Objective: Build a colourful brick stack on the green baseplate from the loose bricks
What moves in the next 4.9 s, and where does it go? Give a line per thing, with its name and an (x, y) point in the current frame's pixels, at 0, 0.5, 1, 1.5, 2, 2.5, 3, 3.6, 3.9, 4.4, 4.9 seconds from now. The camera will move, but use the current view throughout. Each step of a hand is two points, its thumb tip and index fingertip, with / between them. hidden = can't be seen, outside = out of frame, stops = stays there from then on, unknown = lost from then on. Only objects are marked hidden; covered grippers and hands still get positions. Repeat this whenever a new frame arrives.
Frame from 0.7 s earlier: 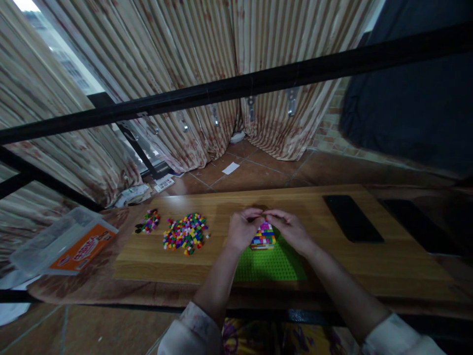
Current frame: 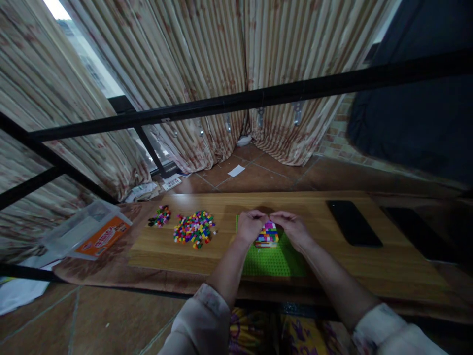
small yellow brick: hidden hidden hidden hidden hidden hidden (206, 239) (225, 263) (238, 271) (259, 279) (251, 271)
small green brick: hidden hidden hidden hidden hidden hidden (211, 238) (233, 264) (245, 271) (265, 278) (257, 268)
left hand: (267, 218)/(270, 219) (247, 223)/(251, 221) (174, 246)/(178, 244) (176, 240)/(179, 240) (176, 241)/(179, 242) (176, 241)/(180, 243) (171, 242)/(174, 239) (226, 269)/(227, 264) (243, 279)/(242, 274) (271, 283)/(267, 280) (261, 273)/(257, 270)
right hand: (270, 217)/(270, 218) (290, 216)/(287, 217) (233, 265)/(231, 262) (212, 242)/(209, 240) (214, 232)/(212, 231) (205, 234)/(205, 232) (206, 243)/(206, 241) (232, 271)/(235, 250) (248, 279)/(248, 273) (272, 281)/(268, 281) (286, 231)/(283, 230)

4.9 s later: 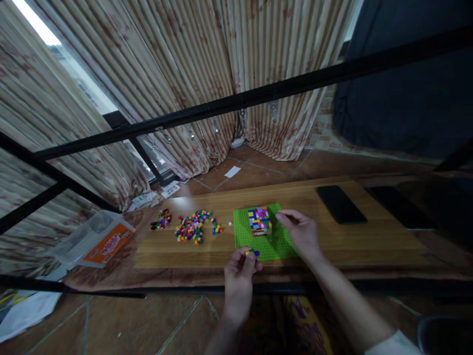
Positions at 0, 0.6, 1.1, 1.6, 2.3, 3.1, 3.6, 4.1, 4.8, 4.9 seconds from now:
small yellow brick: (248, 253) (242, 250) (241, 250) (242, 244) (256, 246) (242, 245) (239, 246) (239, 247) (240, 242) (238, 241)
small green brick: (252, 250) (246, 248) (246, 247) (246, 241) (261, 245) (245, 244) (243, 244) (243, 245) (244, 240) (243, 238)
small dark blue brick: (256, 253) (250, 251) (249, 250) (251, 243) (265, 245) (266, 209) stops
left hand: (256, 253)/(253, 253) (249, 248)/(248, 250) (248, 247)/(247, 249) (249, 243)/(248, 244) (265, 246)/(267, 248) (248, 244)/(248, 246) (246, 245)/(245, 246) (246, 244)/(245, 246) (247, 240)/(245, 241) (246, 239)/(244, 240)
right hand: (276, 215)/(275, 216) (263, 210)/(263, 210) (262, 211)/(264, 212) (270, 214)/(269, 214) (266, 246)/(265, 248) (265, 210)/(267, 210) (267, 208)/(267, 208) stops

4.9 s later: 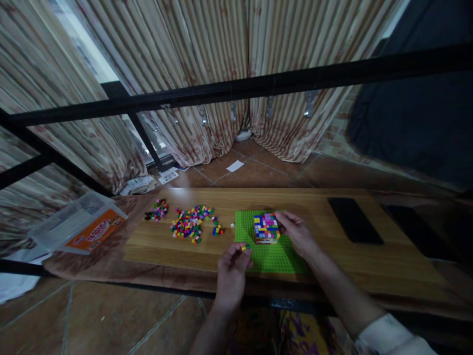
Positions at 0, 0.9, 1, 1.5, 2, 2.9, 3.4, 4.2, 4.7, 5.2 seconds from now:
small yellow brick: (243, 249) (268, 246) (268, 248) (248, 245) (187, 268) (252, 216) hidden hidden hidden hidden
small green brick: (248, 247) (272, 245) (273, 246) (274, 238) hidden hidden hidden hidden hidden hidden
left hand: (253, 249)/(249, 248) (274, 252)/(272, 249) (273, 252)/(272, 251) (250, 249)/(249, 239) (191, 266)/(190, 266) (251, 220)/(255, 217) (263, 219)/(264, 219) (258, 220)/(262, 218) (264, 215)/(263, 212) (266, 215)/(264, 209)
right hand: (277, 214)/(273, 216) (274, 249)/(271, 253) (274, 250)/(271, 254) (275, 243)/(272, 242) (215, 244)/(214, 247) (286, 263)/(283, 258) (303, 262)/(299, 256) (301, 260)/(297, 255) (308, 257)/(304, 253) (289, 255)/(288, 245)

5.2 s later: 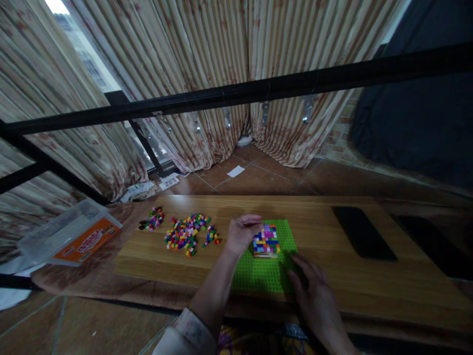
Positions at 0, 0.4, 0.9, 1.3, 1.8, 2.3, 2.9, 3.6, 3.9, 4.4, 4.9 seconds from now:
blue brick: hidden hidden hidden hidden hidden (246, 274) (254, 298) (214, 268) (204, 265) stops
small yellow brick: hidden hidden hidden hidden hidden (251, 269) (235, 271) (219, 273) (208, 268) stops
left hand: (266, 227)/(263, 220) (265, 228)/(263, 220) (218, 242)/(219, 233) (204, 246)/(209, 234) (211, 241)/(212, 235) (249, 283)/(248, 269) (260, 307)/(258, 296) (220, 274)/(218, 266) (210, 267)/(207, 263) stops
right hand: (292, 272)/(290, 259) (287, 276)/(286, 263) (296, 269)/(293, 262) (297, 265)/(295, 259) (297, 264)/(295, 259) (262, 283)/(256, 267) (263, 303)/(260, 298) (280, 250)/(280, 247) (262, 226)/(259, 228) stops

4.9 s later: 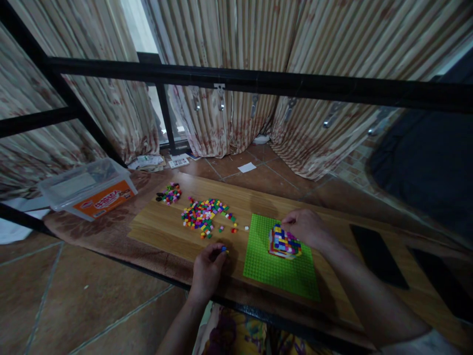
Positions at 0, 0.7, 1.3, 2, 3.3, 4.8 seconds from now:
blue brick: (223, 248) (227, 249) (252, 257) (280, 273) (223, 249) (237, 254)
small yellow brick: (227, 251) (231, 253) (257, 260) (295, 274) hidden hidden
small dark green brick: hidden hidden (257, 266) (287, 278) hidden (241, 261)
left hand: (229, 251)/(225, 248) (233, 254)/(228, 250) (258, 264)/(253, 259) (291, 284)/(283, 278) (228, 252)/(224, 251) (243, 259)/(238, 249)
right hand: (285, 225)/(281, 229) (284, 226)/(281, 230) (291, 254)/(281, 247) (302, 280)/(291, 275) (286, 230)/(284, 233) (296, 246)/(288, 241)

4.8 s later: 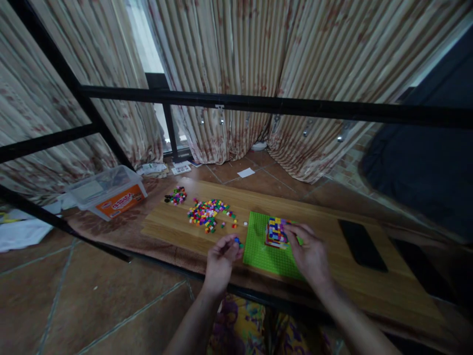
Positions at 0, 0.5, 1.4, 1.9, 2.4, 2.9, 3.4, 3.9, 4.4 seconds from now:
blue brick: (237, 241) (260, 253) (237, 254) (209, 252) (241, 231) (264, 217) (269, 219) stops
small dark green brick: (241, 246) (273, 260) (264, 271) hidden hidden hidden hidden hidden hidden
left hand: (243, 243)/(239, 237) (273, 262)/(269, 252) (250, 260)/(244, 254) (217, 254)/(212, 248) (249, 235)/(246, 227) (273, 223)/(272, 216) (281, 224)/(278, 216) stops
right hand: (286, 233)/(280, 230) (274, 267)/(270, 260) (263, 271)/(257, 266) (233, 231)/(229, 229) (263, 255)/(257, 254) (319, 263)/(316, 259) (312, 263)/(308, 258) stops

